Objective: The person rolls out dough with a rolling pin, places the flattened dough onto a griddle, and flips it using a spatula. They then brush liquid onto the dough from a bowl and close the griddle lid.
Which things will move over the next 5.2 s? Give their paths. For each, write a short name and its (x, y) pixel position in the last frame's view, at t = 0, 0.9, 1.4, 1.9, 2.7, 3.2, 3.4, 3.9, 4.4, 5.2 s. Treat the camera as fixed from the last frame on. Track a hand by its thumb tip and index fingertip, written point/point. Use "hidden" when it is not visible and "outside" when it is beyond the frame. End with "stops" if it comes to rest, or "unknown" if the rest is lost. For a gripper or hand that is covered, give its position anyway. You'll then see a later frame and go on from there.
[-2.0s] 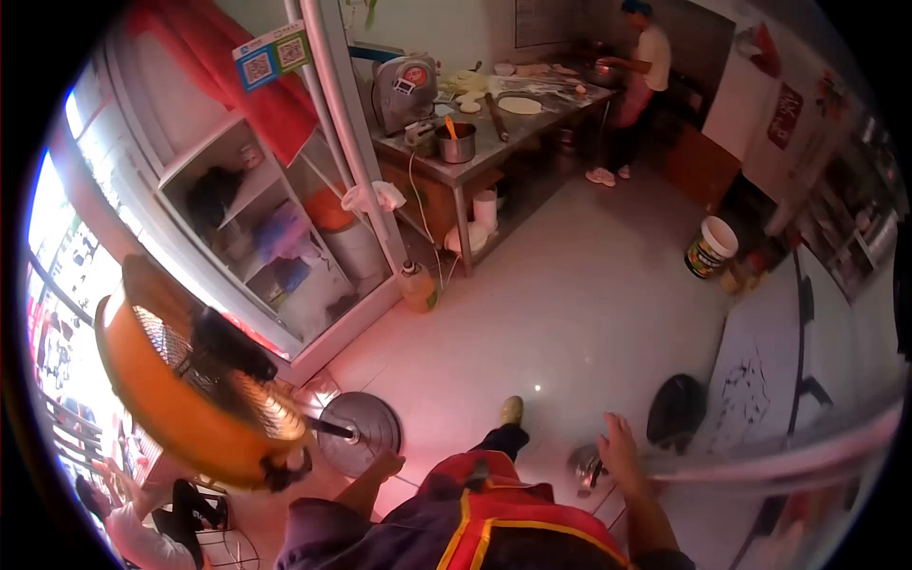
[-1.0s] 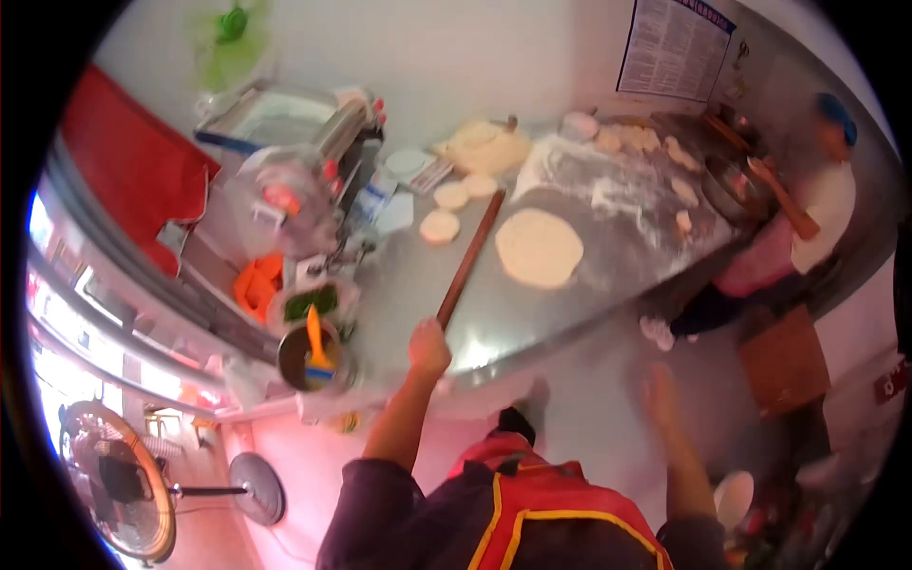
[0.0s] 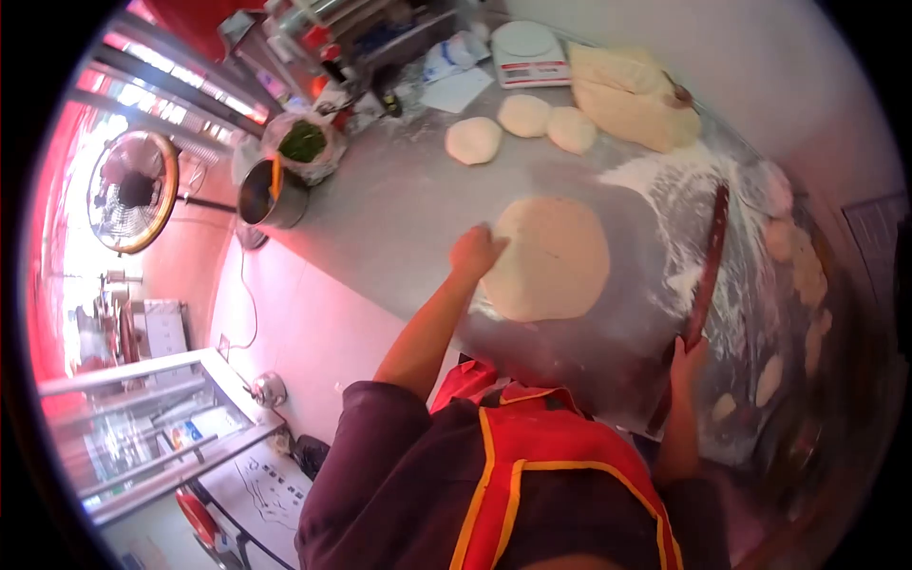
long wooden rolling pin: (700, 311) (702, 272) (702, 272) (702, 272) (695, 300) (614, 329) (599, 325) (620, 259) (577, 330) (603, 245)
flat round dough sheet: (546, 258) (450, 234) (374, 196) stops
pale dough portion: (473, 140) (473, 140) (475, 147) (647, 190) (638, 275) (601, 307) (601, 307) (601, 307) (582, 291) (584, 285)
left hand: (505, 242)/(488, 236) (404, 212)/(411, 215) (412, 160)/(407, 153) (639, 187)/(627, 170) (668, 289)/(676, 265) (550, 301)/(551, 266) (529, 292)/(523, 257) (575, 205)/(569, 169) (505, 321)/(514, 305) (573, 180)/(571, 144)
right hand: (679, 336)/(694, 334) (494, 216)/(497, 210) (472, 141)/(503, 136) (655, 191)/(670, 187) (677, 348)/(697, 337) (656, 373)/(671, 351) (654, 347)/(679, 326) (678, 266)/(698, 245) (569, 265)/(571, 256) (675, 252)/(693, 234)

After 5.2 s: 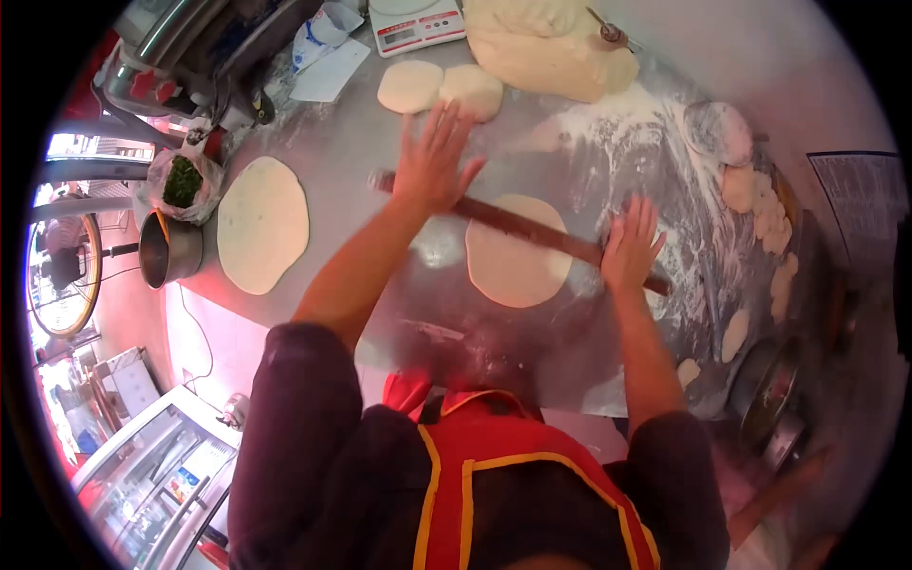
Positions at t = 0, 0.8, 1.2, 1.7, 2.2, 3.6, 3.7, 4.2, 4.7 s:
long wooden rolling pin: (524, 228) (484, 337) (490, 359) (488, 358) (489, 286) (460, 321) (453, 331) (462, 314) (513, 212)
pale dough portion: (519, 251) (519, 251) (506, 273) (593, 192) (505, 260) (505, 238) (482, 234) (500, 259) (500, 259)
left hand: (474, 159)/(466, 114) (416, 328)/(405, 290) (410, 366)/(411, 347) (412, 365)/(414, 344) (419, 272)/(409, 233) (394, 346)/(389, 322) (394, 357)/(388, 332) (387, 335)/(383, 314) (474, 140)/(460, 94)
right hand: (616, 223)/(637, 200) (555, 337)/(581, 307) (530, 262)/(538, 240) (562, 216)/(564, 209) (574, 332)/(600, 305) (499, 197)/(506, 178) (452, 197)/(453, 174) (556, 284)/(568, 278) (627, 207)/(651, 185)

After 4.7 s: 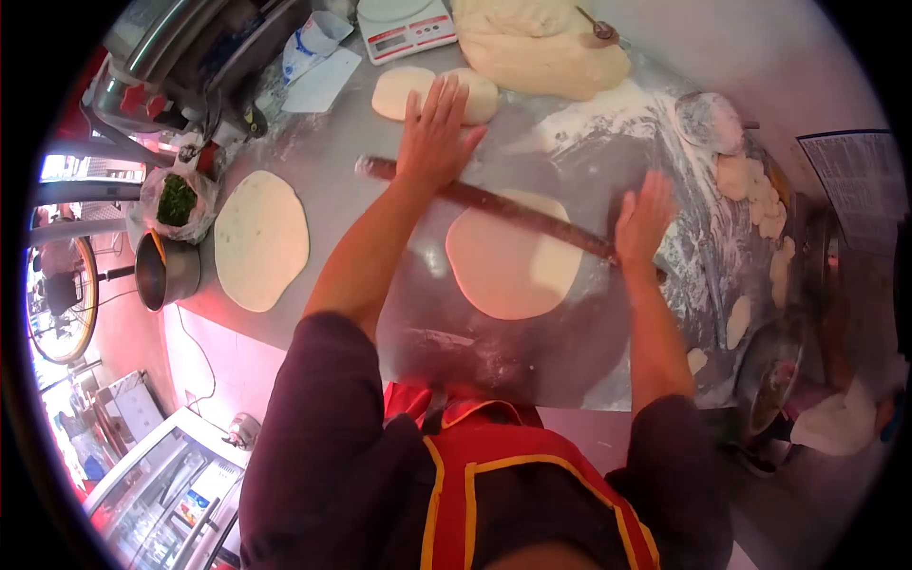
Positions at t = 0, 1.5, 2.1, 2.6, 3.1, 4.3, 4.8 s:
long wooden rolling pin: (516, 214) (441, 330) (472, 337) (533, 383) (619, 257) (628, 244) (465, 377)
pale dough portion: (514, 255) (514, 255) (514, 255) (514, 255) (504, 262) (473, 288) (464, 269)
left hand: (474, 143)/(457, 97) (374, 410)/(360, 402) (413, 416)/(397, 415) (458, 410)/(449, 395) (485, 223)/(467, 201) (449, 338)/(442, 303) (384, 394)/(361, 375)
right hand: (628, 202)/(650, 179) (485, 295)/(476, 255) (501, 294)/(494, 260) (589, 351)/(590, 331) (600, 302)/(620, 286) (635, 291)/(654, 278) (526, 348)/(519, 326)

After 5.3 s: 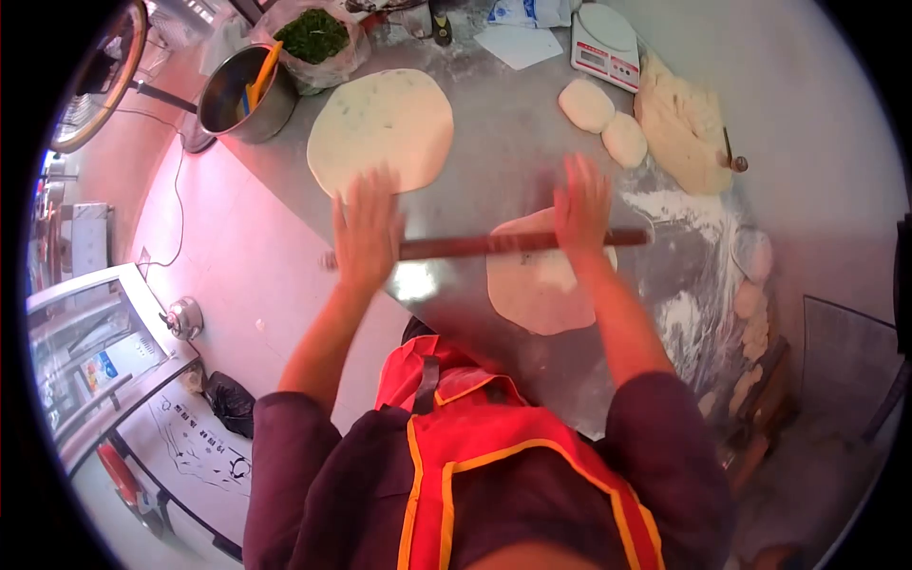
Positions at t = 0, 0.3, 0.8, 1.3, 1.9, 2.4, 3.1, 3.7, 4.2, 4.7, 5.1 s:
long wooden rolling pin: (487, 245) (478, 226) (498, 300) (558, 344) (660, 325) (660, 325) (658, 324) (665, 345) (642, 362) (597, 348) (635, 292)
pale dough portion: (550, 272) (550, 272) (550, 272) (550, 272) (552, 267) (473, 166) (400, 129) stops
pale dough portion: (623, 140) (623, 140) (623, 140) (623, 140) (623, 140) (623, 140) (629, 143) (615, 288) (597, 289) (594, 300) (594, 300)
left hand: (397, 227)/(387, 185) (396, 213)/(383, 169) (404, 322)/(403, 290) (475, 306)/(481, 289) (538, 258)/(529, 248) (441, 133)/(439, 128) (642, 173)/(656, 135) (625, 304)/(643, 282) (613, 308)/(633, 278) (544, 291)/(563, 255) (629, 221)/(638, 190)
right hand: (557, 199)/(569, 169) (553, 179)/(567, 147) (561, 279)/(572, 246) (589, 364)/(602, 349) (603, 307)/(624, 298) (556, 215)/(564, 205) (642, 358)/(656, 356) (645, 378)/(657, 374) (626, 382)/(647, 378) (589, 376)/(615, 366) (662, 317)/(684, 312)

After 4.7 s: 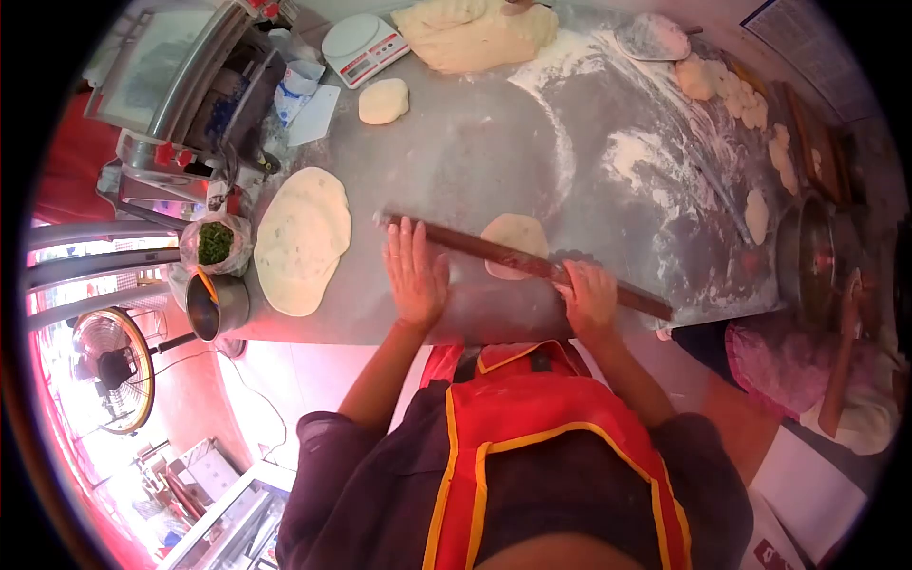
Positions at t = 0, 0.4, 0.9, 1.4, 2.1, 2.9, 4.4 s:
long wooden rolling pin: (524, 262) (534, 188) (515, 241) (519, 270) (510, 248) (513, 231) (517, 248)
pale dough portion: (513, 245) (513, 245) (513, 245) (548, 143) (503, 206) stops
left hand: (448, 258)/(424, 225) (480, 140)/(463, 112) (434, 243)/(434, 219) (435, 293)/(435, 276) (437, 247)/(425, 217) (425, 232)/(427, 207) (425, 269)/(420, 241)
right hand: (569, 285)/(581, 257) (597, 175)/(613, 151) (550, 235)/(561, 206) (556, 145)/(554, 129) (586, 261)/(598, 234) (541, 203)/(558, 180) (604, 250)/(613, 222)

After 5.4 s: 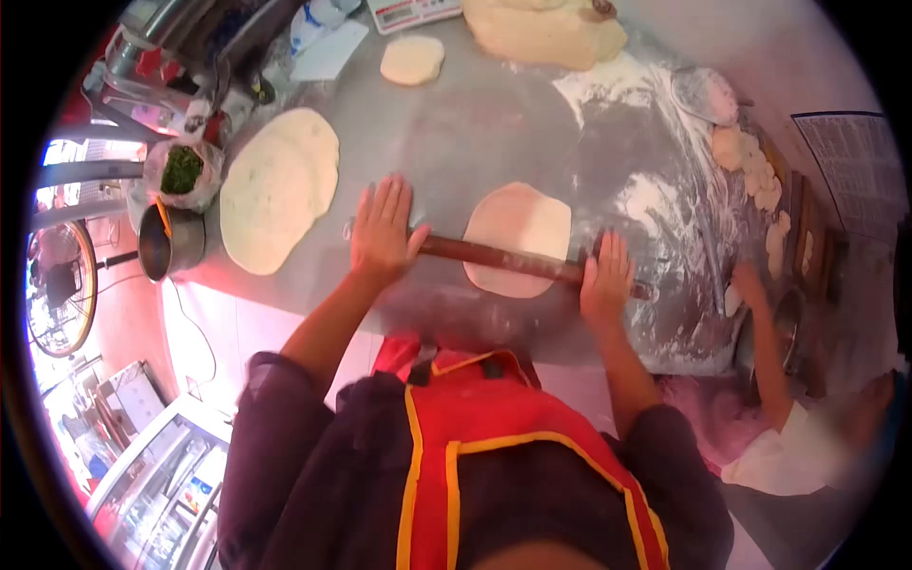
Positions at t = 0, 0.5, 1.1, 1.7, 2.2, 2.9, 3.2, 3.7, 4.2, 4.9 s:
long wooden rolling pin: (502, 258) (509, 211) (408, 191) (369, 174) (369, 174) (369, 174) (373, 170) (504, 282) (558, 200) (504, 267)
pale dough portion: (517, 239) (517, 239) (514, 243) (469, 247) (454, 173) (515, 244) (521, 245) (530, 232) stops
left hand: (423, 228)/(406, 186) (444, 165)/(426, 123) (339, 304)/(323, 293) (443, 234)/(447, 227) (495, 235)/(491, 188) (496, 256)/(490, 216) (335, 272)/(317, 252) (429, 269)/(438, 248) (573, 131)/(575, 95) (436, 258)/(443, 223)
right hand: (589, 257)/(609, 230) (602, 211)/(623, 185) (531, 209)/(548, 189) (654, 225)/(670, 224) (557, 263)/(570, 235) (534, 246)/(562, 215) (516, 247)/(547, 210) (591, 331)/(603, 309) (657, 245)/(681, 232) (599, 312)/(612, 286)

